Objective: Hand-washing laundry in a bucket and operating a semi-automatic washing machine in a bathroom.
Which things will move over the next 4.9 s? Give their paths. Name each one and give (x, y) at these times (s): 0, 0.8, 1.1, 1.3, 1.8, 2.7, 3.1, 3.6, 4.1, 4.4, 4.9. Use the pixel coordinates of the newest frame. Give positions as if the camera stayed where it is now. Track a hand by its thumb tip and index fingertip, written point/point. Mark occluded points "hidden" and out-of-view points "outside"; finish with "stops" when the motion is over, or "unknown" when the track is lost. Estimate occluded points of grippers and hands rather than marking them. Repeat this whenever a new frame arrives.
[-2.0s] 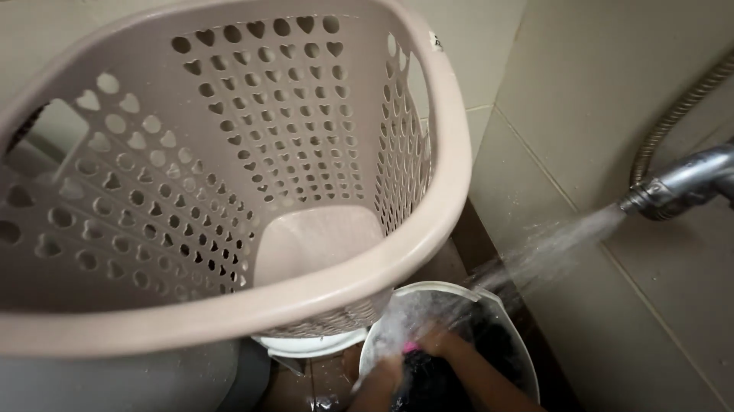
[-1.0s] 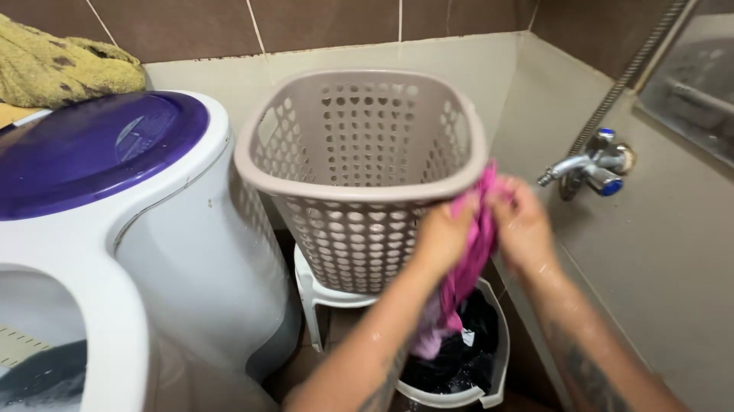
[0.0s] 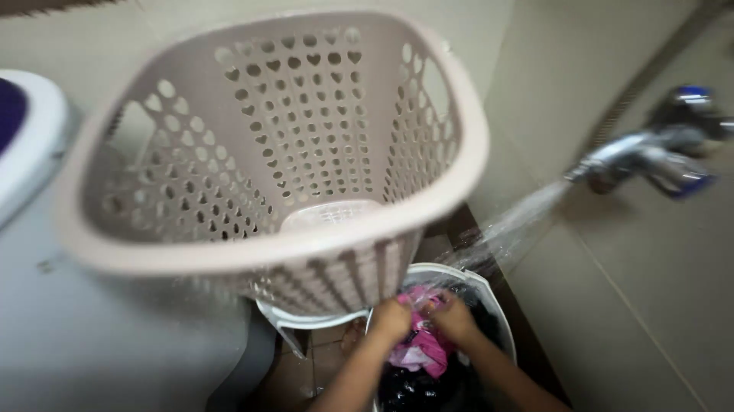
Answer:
pink and lilac garment: (422, 338) (450, 325) (429, 332) (427, 341) (438, 282) (441, 305) (436, 314) (422, 309) (444, 308) (582, 161) (405, 213)
left hand: (407, 293)/(403, 304) (451, 328)/(426, 280) (429, 335)/(409, 316) (425, 339)/(414, 341) (467, 331)/(415, 275) (427, 274)/(458, 278) (423, 287)/(442, 281) (402, 306)/(436, 290) (456, 272)/(466, 281) (630, 133)/(586, 89) (367, 187)/(364, 132)
right hand: (420, 307)/(420, 295) (444, 280)/(448, 270) (434, 316)/(440, 302) (432, 313)/(434, 305) (458, 248)/(442, 238) (486, 299)/(458, 300) (476, 303)/(444, 306) (473, 291)/(450, 286) (443, 381)/(448, 368) (573, 298)/(653, 293) (421, 285)/(420, 280)

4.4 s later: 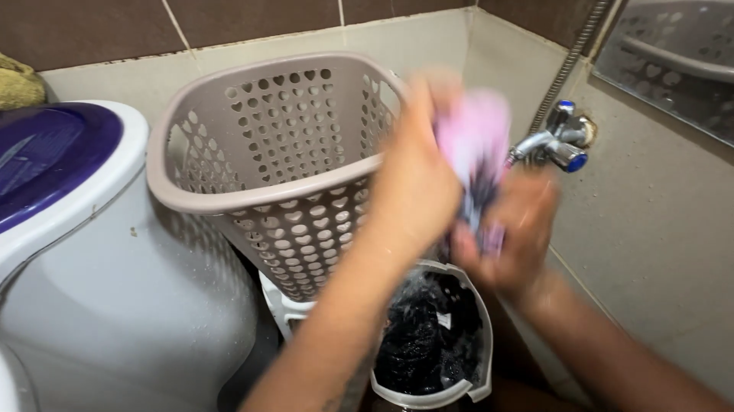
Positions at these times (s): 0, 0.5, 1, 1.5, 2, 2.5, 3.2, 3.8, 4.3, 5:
pink and lilac garment: (475, 160) (368, 210) (307, 238) stops
black T-shirt with orange print: (424, 338) (424, 338) (407, 340) (422, 321) (410, 325) (408, 338) (414, 313) (405, 280) (434, 298) (429, 293)
left hand: (469, 134)/(449, 113) (337, 172)/(334, 138) (389, 335)/(392, 310) (391, 280)/(383, 284) (397, 358)/(367, 322) (371, 318)/(380, 321) (384, 286)/(385, 270) (361, 217)/(413, 221) (459, 324)/(423, 311) (380, 240)/(374, 250)
right hand: (452, 225)/(485, 214) (390, 271)/(389, 269) (404, 324)/(414, 306) (443, 246)/(444, 244) (416, 343)/(427, 329) (428, 299)/(424, 304) (434, 263)/(423, 255) (422, 301)/(415, 275) (438, 231)/(446, 236) (478, 219)/(477, 232)

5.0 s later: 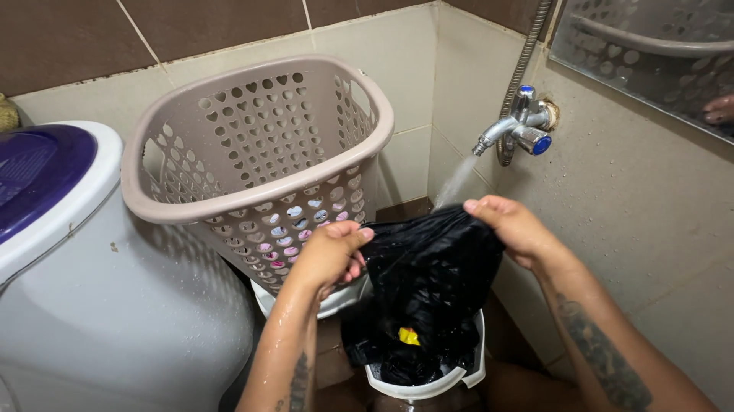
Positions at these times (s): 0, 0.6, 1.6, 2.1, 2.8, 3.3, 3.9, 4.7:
black T-shirt with orange print: (422, 280) (423, 264) (445, 227) (406, 321) (432, 338) (409, 331) (411, 182) (412, 317)
left hand: (371, 233)/(367, 243) (398, 226)/(388, 210) (304, 298)/(299, 300) (387, 330)/(377, 298) (394, 365)/(387, 350) (384, 293)/(378, 277) (355, 81)/(358, 74) (407, 374)/(408, 370)
right hand: (467, 204)/(467, 217) (444, 181)/(433, 177) (587, 75)/(528, 105) (402, 316)/(419, 287) (423, 370)/(428, 362) (422, 287)/(422, 286) (448, 80)/(419, 73) (426, 345)/(421, 320)

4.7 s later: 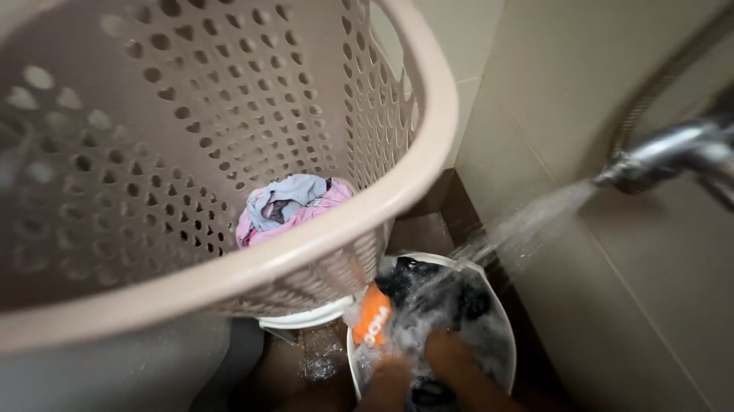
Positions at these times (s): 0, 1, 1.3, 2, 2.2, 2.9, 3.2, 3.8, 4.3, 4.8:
black T-shirt with orange print: (415, 315) hidden (446, 367) (404, 320) (408, 323) (705, 293) (425, 301) (410, 354) (420, 344) (424, 336)
right hand: (432, 362)/(428, 329) outside (453, 306)/(447, 255) (408, 348)/(416, 326) (401, 352)/(418, 303) unknown

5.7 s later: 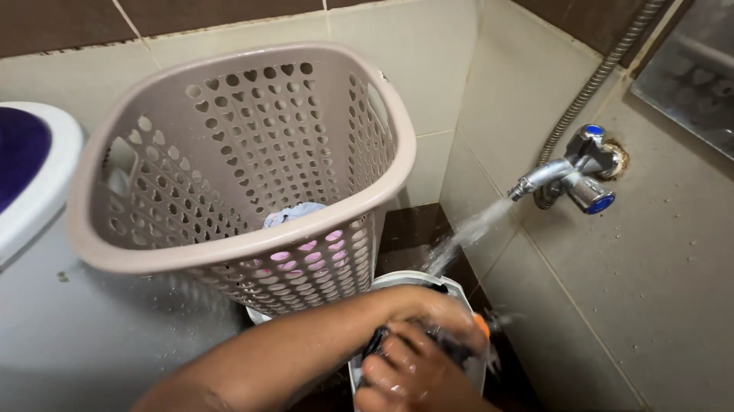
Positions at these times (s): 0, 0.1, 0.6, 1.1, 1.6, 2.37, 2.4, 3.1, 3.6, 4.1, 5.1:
black T-shirt with orange print: (427, 341) (425, 353) (430, 342) (299, 107) (287, 265) stops
dark grey garment with pink print: hidden hidden hidden outside (400, 387) (446, 274) (441, 284) (395, 359) (406, 354) (424, 339) (402, 361)
left hand: (475, 353)/(466, 363) (474, 372)/(458, 369) (454, 328)/(437, 321) (179, 39)/(100, 16) (381, 372)/(381, 358) (394, 339)/(397, 329) (392, 334)/(398, 323) (382, 335)/(395, 321) (379, 290)/(386, 288) (411, 334)/(402, 322) (374, 309)/(348, 285)
right hand: (377, 396)/(382, 392) (375, 404)/(379, 399) outside (385, 203)/(374, 187) (401, 385)/(404, 366) (521, 172)/(470, 174) (516, 168)/(468, 162) (400, 370)/(399, 338) (433, 307)/(428, 304) (452, 260)/(443, 264) (425, 303)/(423, 315)

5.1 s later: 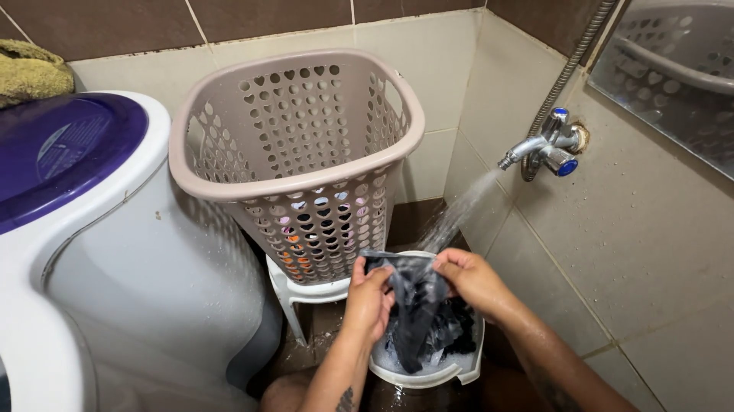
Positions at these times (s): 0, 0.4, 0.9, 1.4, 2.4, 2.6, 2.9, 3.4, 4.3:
dark grey garment with pink print: (413, 303) (453, 278) (417, 288) (411, 317) (412, 255) (415, 245) (426, 265) (413, 314) (419, 263)
left hand: (389, 267)/(365, 252) (379, 320)/(386, 314) (356, 300)/(346, 280) (396, 355)/(393, 329) (359, 182)/(365, 168) (335, 109)/(333, 84) (335, 209)/(332, 185) (392, 339)/(388, 309) (367, 245)/(370, 219)
right hand: (433, 265)/(431, 275) (519, 179)/(505, 181) (454, 276)/(476, 212) (402, 350)/(418, 318) (449, 179)/(436, 161) (484, 91)/(467, 64) (517, 212)/(511, 171) (426, 365)/(420, 316) (457, 232)/(450, 185)

